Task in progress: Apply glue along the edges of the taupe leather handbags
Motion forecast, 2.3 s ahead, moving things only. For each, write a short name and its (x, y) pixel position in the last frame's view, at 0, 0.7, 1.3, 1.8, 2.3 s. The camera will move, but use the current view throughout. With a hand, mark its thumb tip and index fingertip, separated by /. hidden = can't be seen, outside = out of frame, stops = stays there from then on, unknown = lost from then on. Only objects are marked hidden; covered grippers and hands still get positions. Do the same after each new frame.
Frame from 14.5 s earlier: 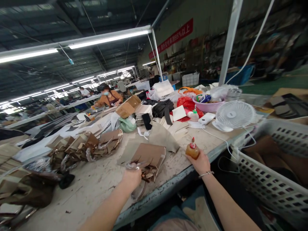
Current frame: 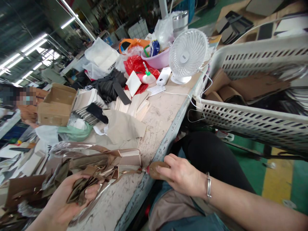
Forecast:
taupe leather handbag: (103, 172) (104, 177) (105, 177) (107, 180) (104, 187)
left hand: (94, 179)/(95, 174) (93, 185)/(89, 184) (99, 188)/(97, 188) (96, 204)/(89, 206) (92, 215)/(84, 214)
right hand: (168, 176)/(160, 173) (167, 171)/(156, 169) (167, 170)/(156, 167) (167, 166)/(159, 160) (167, 168)/(156, 165)

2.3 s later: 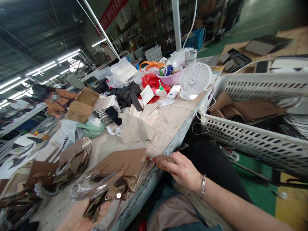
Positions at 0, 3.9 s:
taupe leather handbag: (117, 175) (111, 156)
amber glue bottle with red nozzle: (165, 162) (154, 134)
right hand: (172, 168)/(162, 163) (115, 165)/(105, 150)

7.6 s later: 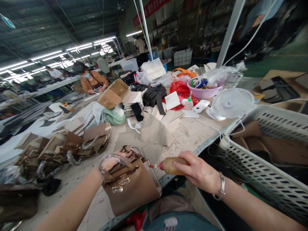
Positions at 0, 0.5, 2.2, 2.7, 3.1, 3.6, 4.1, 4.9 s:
taupe leather handbag: (131, 185) (131, 184) (131, 184) (130, 184) (127, 177) (126, 174) (126, 179) (127, 187)
amber glue bottle with red nozzle: (173, 166) (173, 166) (176, 177) (177, 186) (178, 176) (170, 172) (166, 175) (166, 177)
left hand: (133, 150)/(134, 151) (134, 152)/(136, 152) (139, 152)/(138, 153) (138, 153)/(137, 153) (133, 148)/(133, 147) (128, 154)/(127, 154) (119, 170)/(123, 162) (117, 180)/(123, 171)
right hand: (184, 169)/(172, 165) (184, 169)/(173, 167) (185, 181)/(175, 177) (185, 191)/(176, 188) (188, 181)/(176, 173) (178, 176)/(168, 170) (174, 181)/(164, 175) (173, 181)/(164, 175)

